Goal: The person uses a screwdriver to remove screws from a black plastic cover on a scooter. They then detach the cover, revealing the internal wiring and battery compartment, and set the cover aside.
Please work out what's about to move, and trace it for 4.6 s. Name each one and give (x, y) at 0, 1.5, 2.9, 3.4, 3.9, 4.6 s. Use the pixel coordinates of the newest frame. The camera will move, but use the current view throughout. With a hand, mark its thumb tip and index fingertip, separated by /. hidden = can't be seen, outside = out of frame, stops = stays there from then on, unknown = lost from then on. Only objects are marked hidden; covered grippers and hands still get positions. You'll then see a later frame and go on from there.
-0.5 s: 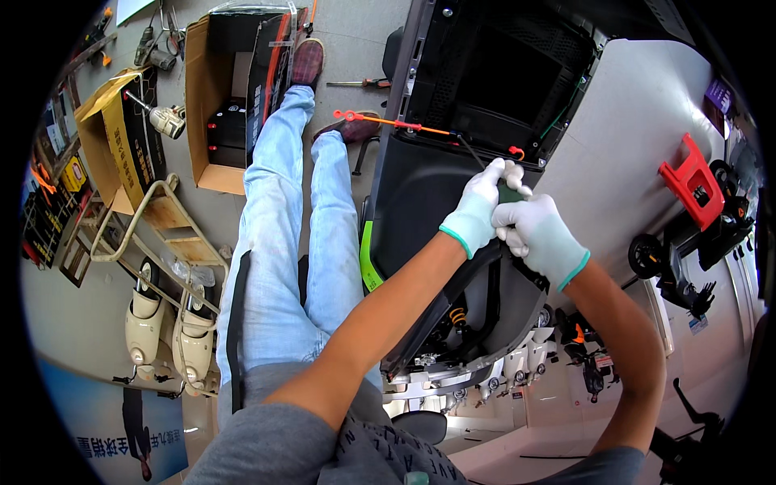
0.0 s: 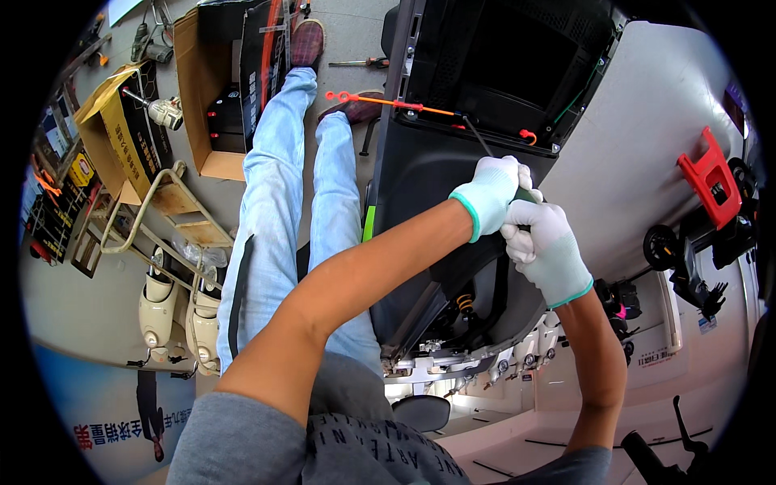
green-handled screwdriver: (502, 170) (583, 183) (586, 166) (501, 143) (312, 84) hidden
open black and red cardboard box with batteries: (230, 85) (230, 85) (230, 85) (230, 85) (220, 93) (250, 85)
left hand: (517, 167)/(521, 176) (463, 118)/(463, 112) (452, 85)/(468, 71) (381, 153)/(388, 141) (250, 175)/(252, 164) (231, 145)/(234, 130)
right hand: (509, 219)/(517, 222) (557, 213)/(577, 210) (560, 198)/(578, 196) (498, 185)/(487, 187) (303, 92)/(311, 110) (315, 83)/(329, 79)

